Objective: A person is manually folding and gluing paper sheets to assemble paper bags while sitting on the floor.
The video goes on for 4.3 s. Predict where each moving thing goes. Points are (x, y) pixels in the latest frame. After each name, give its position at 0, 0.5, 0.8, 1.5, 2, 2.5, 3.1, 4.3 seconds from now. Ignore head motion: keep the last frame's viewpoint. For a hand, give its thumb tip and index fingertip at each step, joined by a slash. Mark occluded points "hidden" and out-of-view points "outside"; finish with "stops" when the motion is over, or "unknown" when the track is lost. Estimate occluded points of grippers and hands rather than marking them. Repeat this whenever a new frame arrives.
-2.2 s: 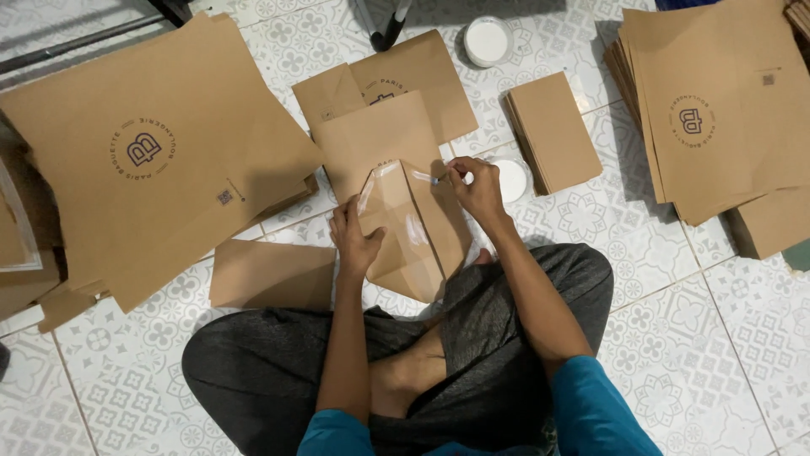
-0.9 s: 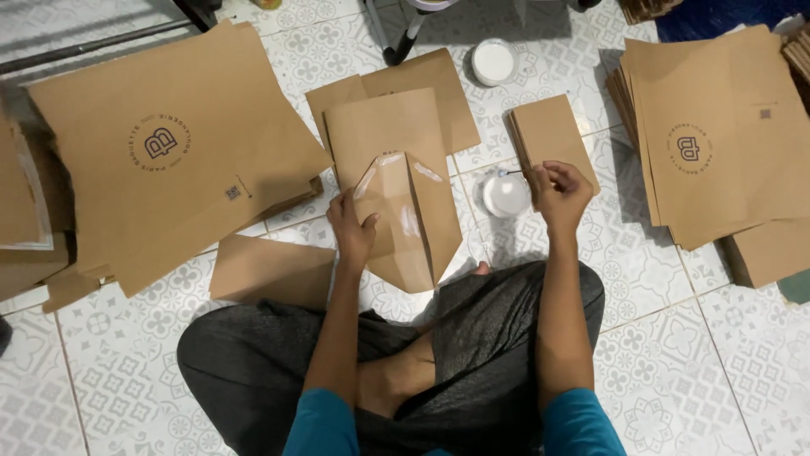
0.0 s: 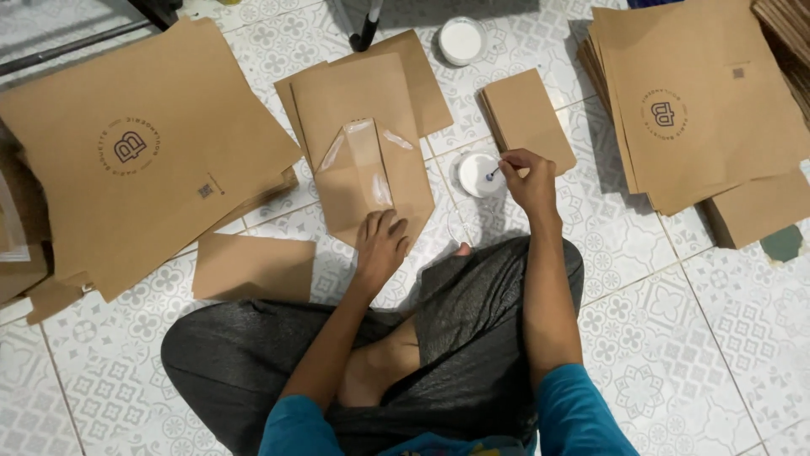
thin dark glue applicator stick: (499, 168) (500, 169) (501, 168) (500, 166) (417, 220) (427, 210) (428, 208) (419, 220)
left hand: (408, 239)/(407, 221) (414, 243)/(406, 223) (413, 256)/(406, 224) (401, 244)/(398, 222) (405, 249)/(400, 223) stops
right hand: (503, 167)/(501, 159) (504, 166)/(502, 157) (507, 163)/(505, 155) (510, 159)/(509, 154) (422, 218)/(417, 214) (432, 207)/(428, 204) (432, 205)/(430, 203) (421, 223)/(419, 220)

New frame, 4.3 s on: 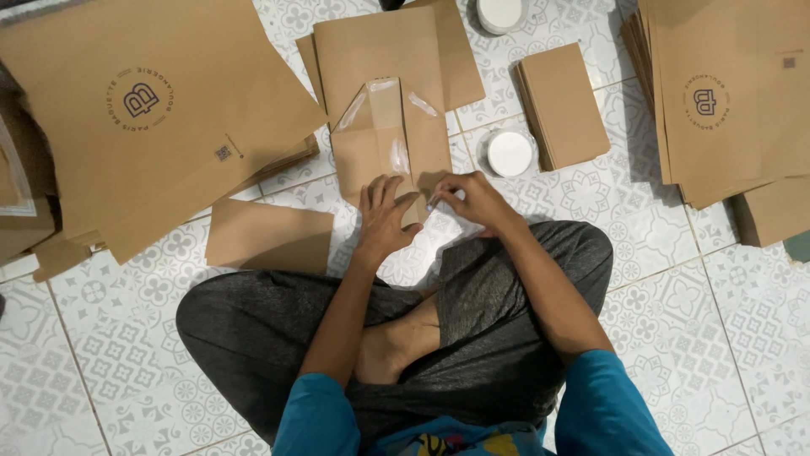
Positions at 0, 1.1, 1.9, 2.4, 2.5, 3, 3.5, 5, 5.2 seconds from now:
thin dark glue applicator stick: (439, 195) (461, 165) (529, 147) (530, 145) (529, 147) (531, 143) (528, 144) (388, 194) (396, 197)
left hand: (420, 227)/(417, 198) (421, 225)/(417, 195) (366, 187)/(359, 173) (376, 197)/(362, 175) (378, 198)/(361, 175) (388, 204)/(363, 174) (392, 212)/(372, 180) (405, 219)/(373, 178) (405, 220)/(372, 179)
right hand: (441, 198)/(439, 195) (469, 164)/(467, 159) (534, 145)/(536, 139) (534, 145)/(536, 139) (534, 144)/(536, 140) (542, 134)/(547, 130) (544, 135)/(546, 131) (390, 191)/(387, 189) (396, 196)/(395, 195)

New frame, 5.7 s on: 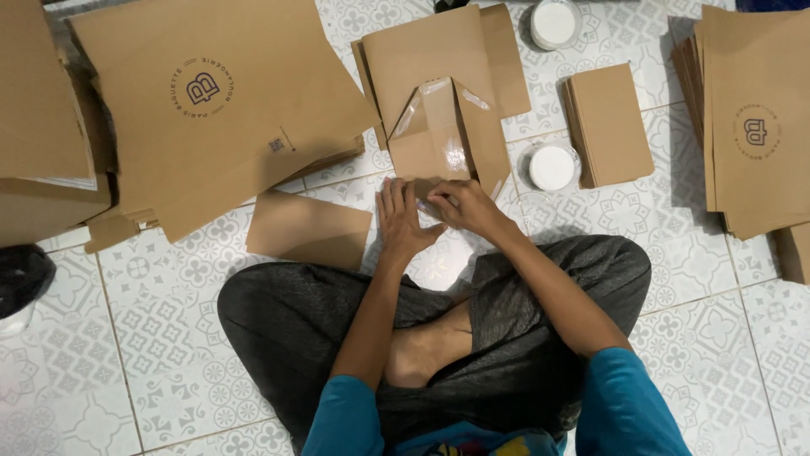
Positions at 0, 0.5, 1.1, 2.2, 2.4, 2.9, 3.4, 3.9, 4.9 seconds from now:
thin dark glue applicator stick: (433, 201) (434, 200) (522, 173) (559, 167) (575, 156) (566, 166) (469, 217) (483, 211) (479, 210)
right hand: (435, 200)/(433, 199) (441, 201)/(439, 198) (534, 172)/(536, 167) (571, 168)/(573, 162) (592, 156)/(593, 152) (583, 164)/(583, 159) (475, 216)/(470, 214) (486, 213)/(485, 210) (488, 209)/(487, 207)

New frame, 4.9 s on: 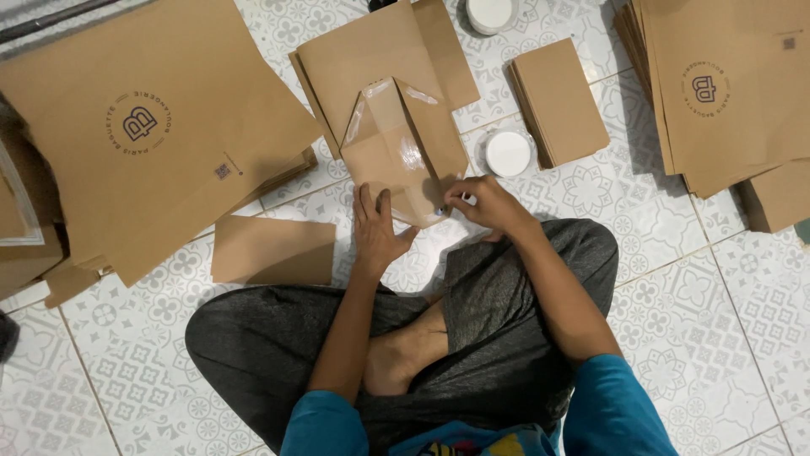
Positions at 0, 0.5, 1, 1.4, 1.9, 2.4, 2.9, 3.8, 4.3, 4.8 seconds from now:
brown paper bag with folded bottom: (386, 115) (388, 117) (387, 117) (390, 130) (390, 151) stops
thin dark glue applicator stick: (447, 205) (517, 183) (513, 173) stops
left hand: (416, 231)/(387, 192) (416, 236)/(388, 194) (417, 237)/(386, 194) (420, 235)/(388, 209) (366, 193)/(351, 166) (366, 202)/(369, 184) (364, 200)/(366, 183) (385, 203)/(377, 185) stops
right hand: (453, 205)/(451, 203) (524, 181)/(522, 175) (516, 172)/(516, 155) (533, 142)/(538, 123) (428, 170)/(421, 111) (413, 194)/(408, 177) (424, 182)/(418, 155) (414, 199)/(392, 193) (438, 181)/(422, 181) (417, 196)/(412, 174)

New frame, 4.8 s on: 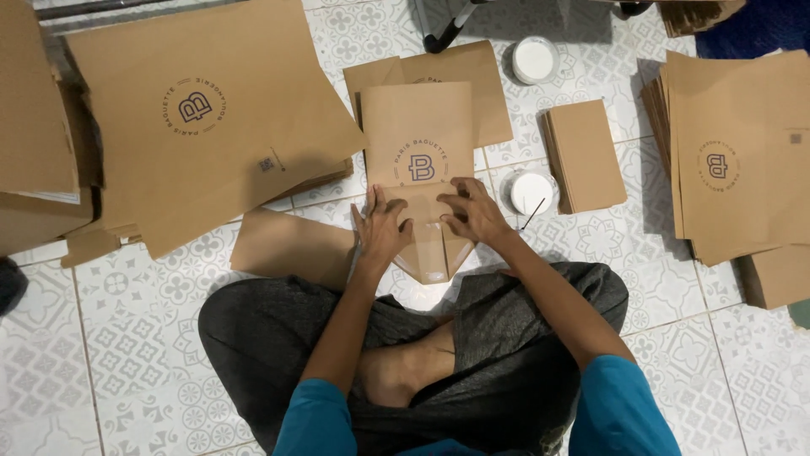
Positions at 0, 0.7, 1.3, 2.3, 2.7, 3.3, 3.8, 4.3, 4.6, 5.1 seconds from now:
left hand: (410, 223)/(405, 205) (401, 280)/(405, 234) (395, 235)/(392, 227) (394, 233)/(397, 230) (390, 234)/(398, 229) (380, 243)/(399, 210) (380, 245)/(401, 212) (406, 240)/(406, 222) (408, 241)/(428, 217) (442, 235)/(441, 213)
right hand: (439, 220)/(438, 198) (460, 272)/(443, 232) (464, 232)/(462, 218) (397, 247)/(390, 184) (474, 248)/(444, 201) (423, 246)/(418, 189) (396, 223)/(395, 193) (423, 205)/(417, 207) (452, 214)/(440, 206) (456, 213)/(446, 207)

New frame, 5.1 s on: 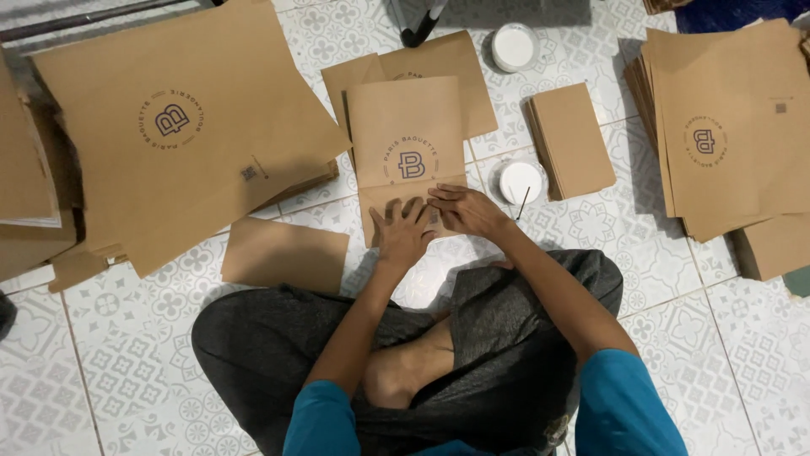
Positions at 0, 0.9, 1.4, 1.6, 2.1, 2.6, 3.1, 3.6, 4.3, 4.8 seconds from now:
left hand: (430, 233)/(429, 211) (432, 232)/(430, 206) (433, 236)/(431, 207) (434, 235)/(432, 205) (432, 232)/(428, 203) (394, 232)/(404, 209) (394, 218)/(394, 212) (405, 203)/(400, 202) (407, 215)/(393, 201) (397, 233)/(403, 211)
right hand: (444, 210)/(433, 204) (480, 232)/(460, 228) (470, 231)/(457, 229) (455, 222)/(442, 220) (463, 229)/(451, 225) (446, 231)/(440, 210) (425, 204)/(424, 176) (410, 201)/(429, 165) (447, 225)/(433, 194) (434, 228)/(428, 202)

